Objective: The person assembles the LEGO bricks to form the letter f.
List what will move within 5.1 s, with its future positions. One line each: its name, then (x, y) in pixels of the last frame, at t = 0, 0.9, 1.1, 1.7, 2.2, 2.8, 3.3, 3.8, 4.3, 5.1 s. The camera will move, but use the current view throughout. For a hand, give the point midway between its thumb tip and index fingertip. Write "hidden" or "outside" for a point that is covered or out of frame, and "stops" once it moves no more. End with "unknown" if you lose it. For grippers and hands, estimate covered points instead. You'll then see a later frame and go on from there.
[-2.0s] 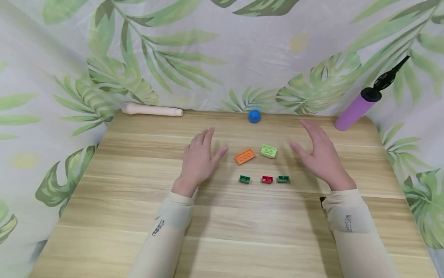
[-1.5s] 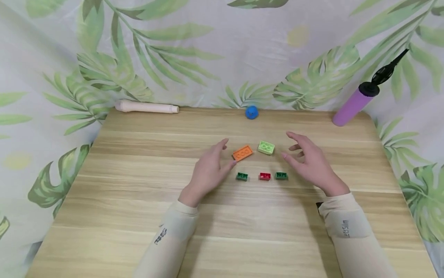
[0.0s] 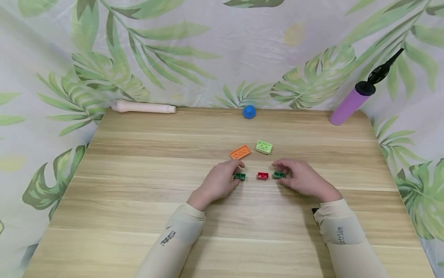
small dark green LEGO brick: (239, 177) (237, 173) (235, 172) (234, 173) (235, 173) (234, 171) (233, 170) (233, 171) (232, 171) (234, 175)
small dark green LEGO brick: (280, 175) (279, 171) (278, 169) (279, 165) (279, 163) (281, 159) (280, 158) (284, 157) stops
left hand: (233, 173) (230, 170) (230, 169) (229, 173) (230, 173) (229, 170) (227, 170) (226, 173) stops
right hand: (266, 173) (268, 170) (269, 169) (271, 166) (270, 164) (270, 161) (271, 159) stops

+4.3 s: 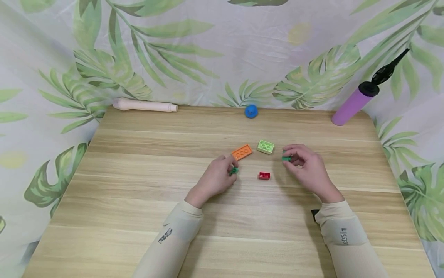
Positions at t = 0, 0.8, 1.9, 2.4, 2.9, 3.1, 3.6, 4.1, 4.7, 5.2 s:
small dark green LEGO brick: (287, 158) (286, 156) (238, 173) stops
right hand: (275, 159) (274, 156) (229, 174) (227, 174) (228, 175) (228, 175) (228, 175) (225, 172) (238, 159) (266, 144)

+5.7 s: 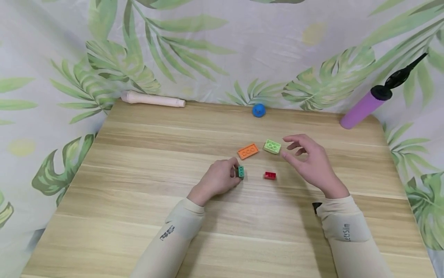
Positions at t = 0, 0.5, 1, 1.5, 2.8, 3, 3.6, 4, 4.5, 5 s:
orange LEGO brick: (248, 151) (248, 151) (248, 151) (248, 151) (248, 151) (248, 151) (248, 152) (254, 152) (260, 156) (264, 149)
right hand: (274, 147) (274, 147) (273, 147) (270, 149) (249, 147) (244, 147) (238, 152) (243, 151) (249, 156) (254, 153)

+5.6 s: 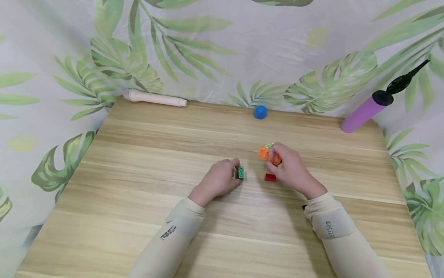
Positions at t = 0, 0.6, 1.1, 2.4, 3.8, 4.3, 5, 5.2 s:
orange LEGO brick: (268, 156) (261, 158) (248, 168) (245, 170) stops
right hand: (259, 161) (248, 158) (236, 169) (237, 171) (237, 171) (248, 160) (286, 149) (284, 149)

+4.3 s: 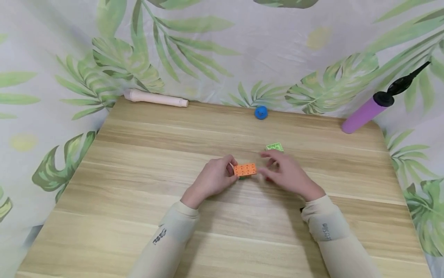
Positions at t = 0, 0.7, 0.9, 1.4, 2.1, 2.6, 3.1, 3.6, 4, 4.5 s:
small red LEGO brick: (271, 178) (271, 178) (271, 178) (271, 178) (273, 168) (277, 160) (278, 163) (277, 163) (278, 160) (277, 157)
right hand: (250, 161) (287, 150) (286, 150) (279, 154) (262, 168) (266, 161) (266, 164) (267, 169) (267, 162) (264, 158)

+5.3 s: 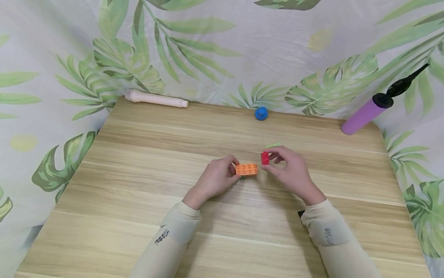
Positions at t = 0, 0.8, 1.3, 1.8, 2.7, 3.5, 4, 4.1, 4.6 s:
small red LEGO brick: (265, 158) (245, 167) stops
right hand: (254, 159) (234, 169) (234, 169) (234, 170) (235, 169) (270, 151) (264, 145) stops

